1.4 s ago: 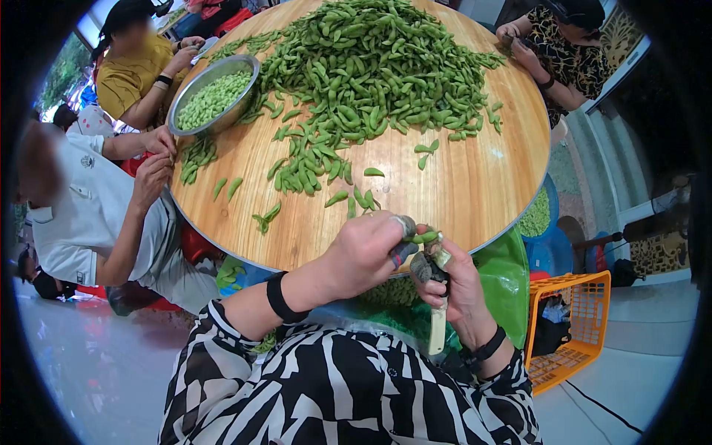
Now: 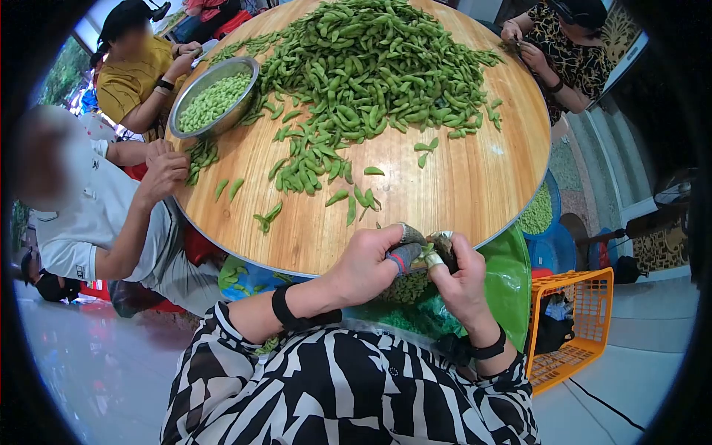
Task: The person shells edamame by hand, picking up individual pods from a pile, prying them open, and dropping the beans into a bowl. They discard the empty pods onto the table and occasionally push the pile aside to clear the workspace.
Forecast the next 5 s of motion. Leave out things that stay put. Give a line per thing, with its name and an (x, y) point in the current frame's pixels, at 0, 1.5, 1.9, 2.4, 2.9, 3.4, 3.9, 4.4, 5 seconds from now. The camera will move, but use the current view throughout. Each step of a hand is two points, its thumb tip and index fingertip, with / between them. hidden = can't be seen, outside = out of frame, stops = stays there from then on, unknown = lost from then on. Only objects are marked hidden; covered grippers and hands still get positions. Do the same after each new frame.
green edamame pod: (424, 257) (417, 296) hidden hidden hidden hidden hidden hidden hidden
green edamame pod: (336, 197) (336, 197) (336, 197) (340, 199) (410, 241) (414, 246) (417, 247) (429, 260) hidden
left hand: (408, 254)/(415, 247) (419, 307)/(432, 287) (294, 226)/(297, 215) (354, 213)/(357, 202) (400, 248)/(406, 242) (400, 250)/(408, 238) (407, 249)/(414, 242) (420, 243)/(428, 248) (280, 244)/(286, 232)
right hand: (434, 259)/(435, 246) (437, 303)/(444, 292) (420, 289)/(411, 291) (423, 275)/(405, 260) (426, 261)/(411, 232) (429, 265)/(414, 237) (430, 265)/(418, 237) (436, 273)/(430, 242) (418, 303)/(420, 289)

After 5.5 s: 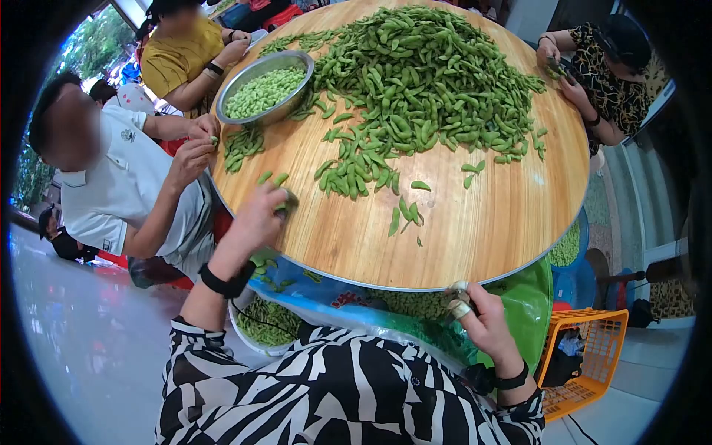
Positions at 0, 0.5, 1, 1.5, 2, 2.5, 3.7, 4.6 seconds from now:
small knife with pale handle: hidden (475, 336) (468, 324) (480, 316) (492, 302) (502, 299) (486, 332) (481, 328)
green edamame pod: hidden hidden (437, 221) (470, 246) (479, 237) (479, 232) (485, 255) (481, 254)
bunch of empty edamame pods: (278, 207) (257, 209) stops
left hand: (281, 216)/(290, 204) (336, 190)/(347, 180) (420, 231)/(427, 220) (450, 254)/(462, 241) (471, 244)/(476, 236) (473, 239)/(475, 227) (475, 259)/(472, 264) (465, 264)/(467, 262)
right hand: (454, 308)/(451, 292) (471, 295)/(456, 278) (473, 271)/(458, 242) (488, 261)/(471, 237) (491, 255)/(476, 229) (489, 250)/(476, 226) (497, 274)/(479, 244) (493, 270)/(474, 244)

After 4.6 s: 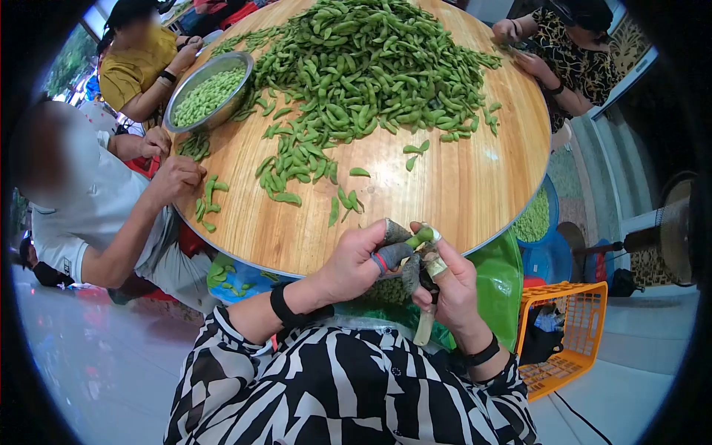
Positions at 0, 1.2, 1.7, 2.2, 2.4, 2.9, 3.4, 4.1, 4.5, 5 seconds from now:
green edamame pod: (419, 238) (413, 255) (414, 266) (409, 251) (413, 252) (401, 278) (393, 270) (408, 248) stops
left hand: (403, 250)/(406, 247) (395, 255)/(405, 262) (390, 256)/(407, 272) (401, 254)/(403, 253) (402, 259)/(403, 256) (394, 294)/(405, 280) (390, 284)/(398, 269) (399, 258)/(405, 251) stops
right hand: (432, 254)/(412, 228) (424, 255)/(415, 243) (428, 260)/(419, 256) (413, 265)/(413, 256) (415, 264)/(425, 248) (416, 284)/(416, 265) (410, 293)/(413, 279) (425, 269)/(409, 241) (424, 267)/(405, 241) (421, 265)/(403, 244)

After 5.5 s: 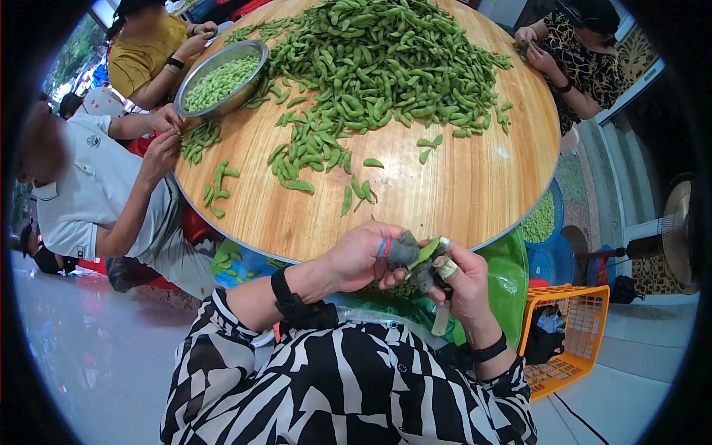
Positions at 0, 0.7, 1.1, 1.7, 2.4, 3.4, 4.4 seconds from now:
green edamame pod: (424, 254) (417, 261) (404, 265) (343, 239) (276, 210) stops
green edamame pod: (346, 200) (346, 200) (346, 200) (345, 199) (417, 236) (401, 258) hidden
left hand: (411, 243)/(422, 249) (404, 272)/(406, 263) (395, 286)/(398, 277) (336, 203)/(333, 189) (408, 241)/(412, 232) (394, 246)/(401, 249) (362, 200)/(366, 189)
right hand: (438, 259)/(423, 243) (420, 272)/(423, 268) (414, 283)/(424, 275) (432, 282)/(417, 268) (433, 255)/(416, 228) (402, 271)/(403, 242) (422, 269)/(406, 253)

